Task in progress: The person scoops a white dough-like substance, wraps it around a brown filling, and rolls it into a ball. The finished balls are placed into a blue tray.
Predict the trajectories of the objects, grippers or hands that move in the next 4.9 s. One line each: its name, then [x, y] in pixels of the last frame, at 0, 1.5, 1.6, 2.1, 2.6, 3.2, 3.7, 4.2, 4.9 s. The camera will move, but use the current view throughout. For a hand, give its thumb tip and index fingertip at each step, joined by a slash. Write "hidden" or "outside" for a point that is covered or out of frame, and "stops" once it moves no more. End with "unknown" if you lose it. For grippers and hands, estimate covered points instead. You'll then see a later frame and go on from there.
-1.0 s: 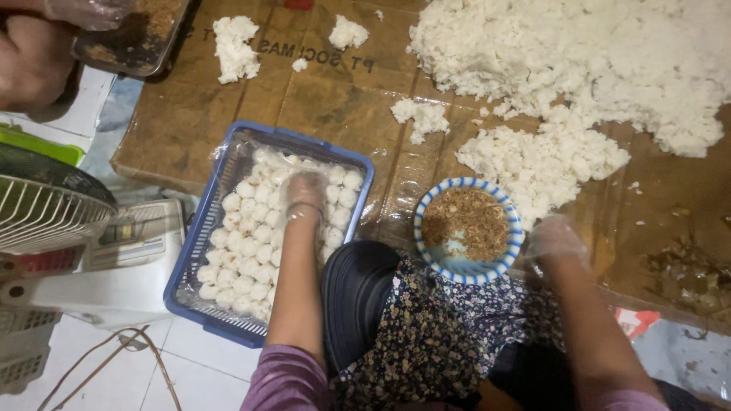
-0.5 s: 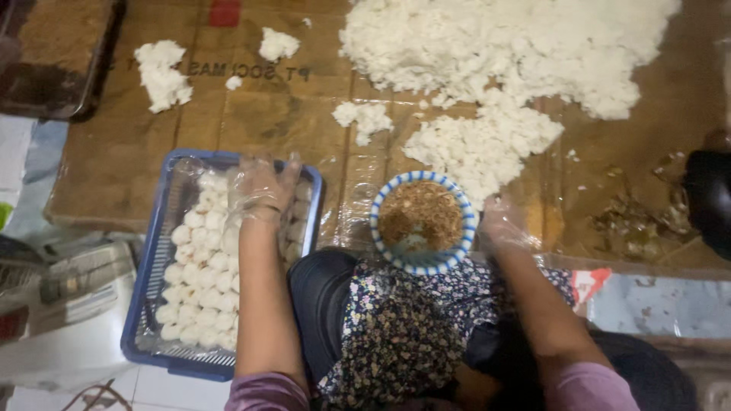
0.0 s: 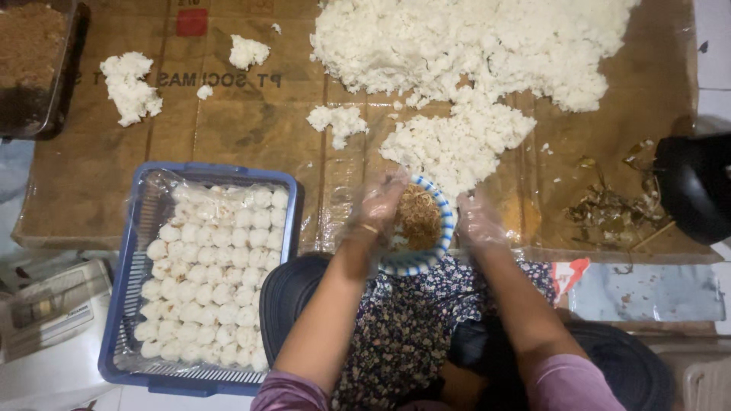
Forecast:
left hand: [405, 178]/[402, 173] [387, 169]/[389, 161] [387, 166]/[396, 160] [387, 160]/[403, 168] [394, 162]/[392, 174] [380, 158]/[387, 176] [371, 151]/[400, 177] [400, 174]/[401, 173] [220, 188]/[210, 185]
right hand: [465, 219]/[461, 202] [404, 202]/[404, 213] [408, 189]/[407, 190] [410, 182]/[403, 173] [397, 192]/[391, 183] [388, 187]/[379, 181] [424, 174]/[419, 156] [396, 207]/[385, 192] [468, 196]/[472, 190]

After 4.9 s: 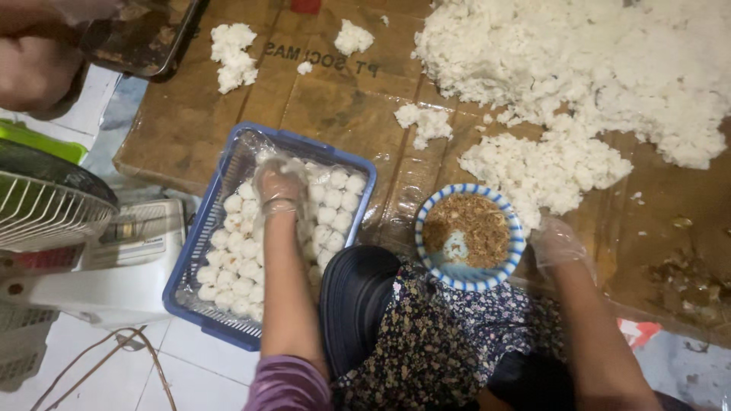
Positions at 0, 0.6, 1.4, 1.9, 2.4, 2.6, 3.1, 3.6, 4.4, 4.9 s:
white filled rice ball: hidden hidden hidden [467, 202] [454, 186] [455, 193] [468, 200] [467, 194] hidden hidden
left hand: [296, 161]/[287, 156] [389, 149]/[386, 142] [466, 182]/[463, 182] [463, 174]/[471, 191] [461, 177]/[445, 170] [463, 184]/[443, 175] [460, 187]/[471, 184] [463, 175]/[474, 175] [463, 170]/[468, 190] [462, 171]/[459, 174]
right hand: [533, 225]/[538, 221] [533, 221]/[543, 211] [538, 197]/[530, 193] [482, 194]/[474, 183] [453, 221]/[457, 201] [435, 252]/[438, 244] [485, 204]/[479, 198] [490, 222]/[487, 214] [480, 181]/[478, 183] [472, 201]/[463, 183]

